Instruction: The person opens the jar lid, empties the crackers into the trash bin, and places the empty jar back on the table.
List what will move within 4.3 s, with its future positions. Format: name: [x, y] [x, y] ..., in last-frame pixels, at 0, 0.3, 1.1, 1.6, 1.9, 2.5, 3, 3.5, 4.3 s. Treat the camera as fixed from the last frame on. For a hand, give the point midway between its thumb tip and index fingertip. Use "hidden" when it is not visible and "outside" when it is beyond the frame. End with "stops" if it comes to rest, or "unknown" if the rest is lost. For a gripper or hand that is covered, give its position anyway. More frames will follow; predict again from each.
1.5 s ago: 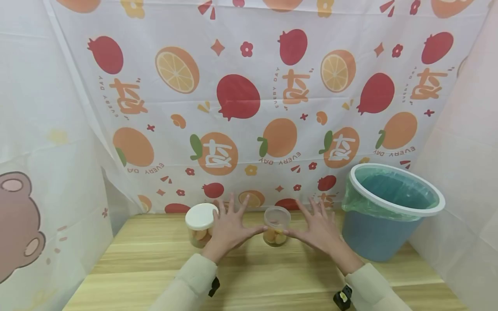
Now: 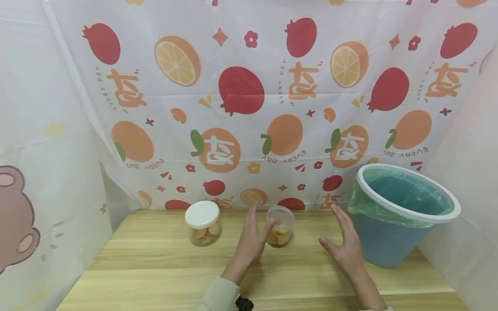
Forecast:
left hand: [252, 211] [249, 213] [250, 220] [254, 222] [255, 224] [262, 233] stops
right hand: [312, 222] [307, 221] [288, 223] [285, 225] [280, 228] [278, 231] [277, 235] [276, 223] [271, 225]

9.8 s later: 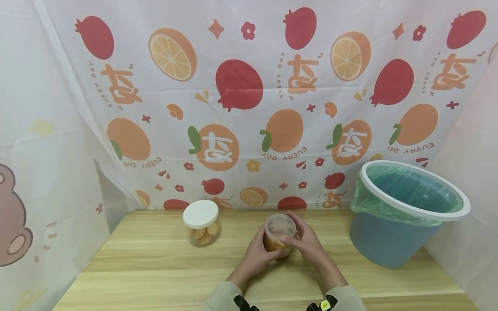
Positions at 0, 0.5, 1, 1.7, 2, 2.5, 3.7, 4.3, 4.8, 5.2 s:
right hand: [272, 224] [271, 225] [270, 226] [270, 222] [273, 222] [275, 222] [280, 227] [285, 226] [277, 218] [278, 218]

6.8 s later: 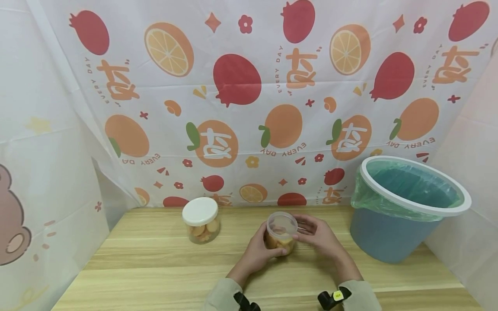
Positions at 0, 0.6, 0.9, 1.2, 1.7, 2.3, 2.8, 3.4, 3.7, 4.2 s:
right hand: [280, 226] [276, 220] [274, 217] [271, 222] stops

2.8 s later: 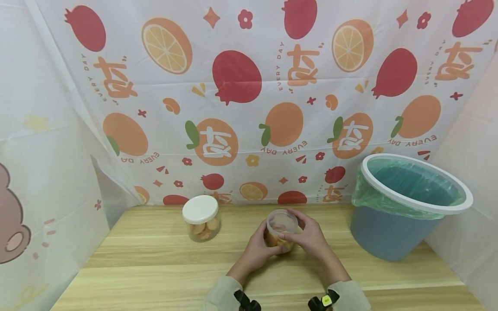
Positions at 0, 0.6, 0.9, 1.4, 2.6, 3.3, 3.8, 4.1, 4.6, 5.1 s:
translucent round jar lid: [282, 221] [282, 221] [282, 221] [283, 220] hidden [284, 219] [286, 217] [290, 214] stops

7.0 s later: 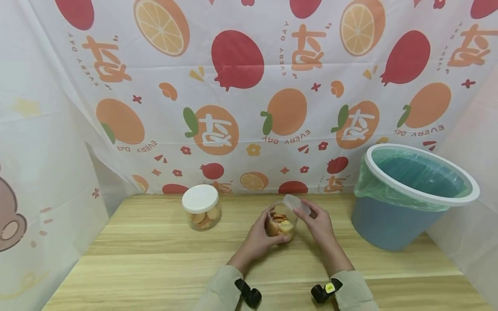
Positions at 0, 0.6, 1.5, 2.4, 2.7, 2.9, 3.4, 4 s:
translucent round jar lid: [296, 204] [296, 205] [297, 205] [297, 205] [297, 205] [297, 205] [300, 204] [307, 204]
right hand: [286, 204] [286, 204] [286, 205] [286, 204] [286, 204] [286, 204] [289, 204] [296, 204]

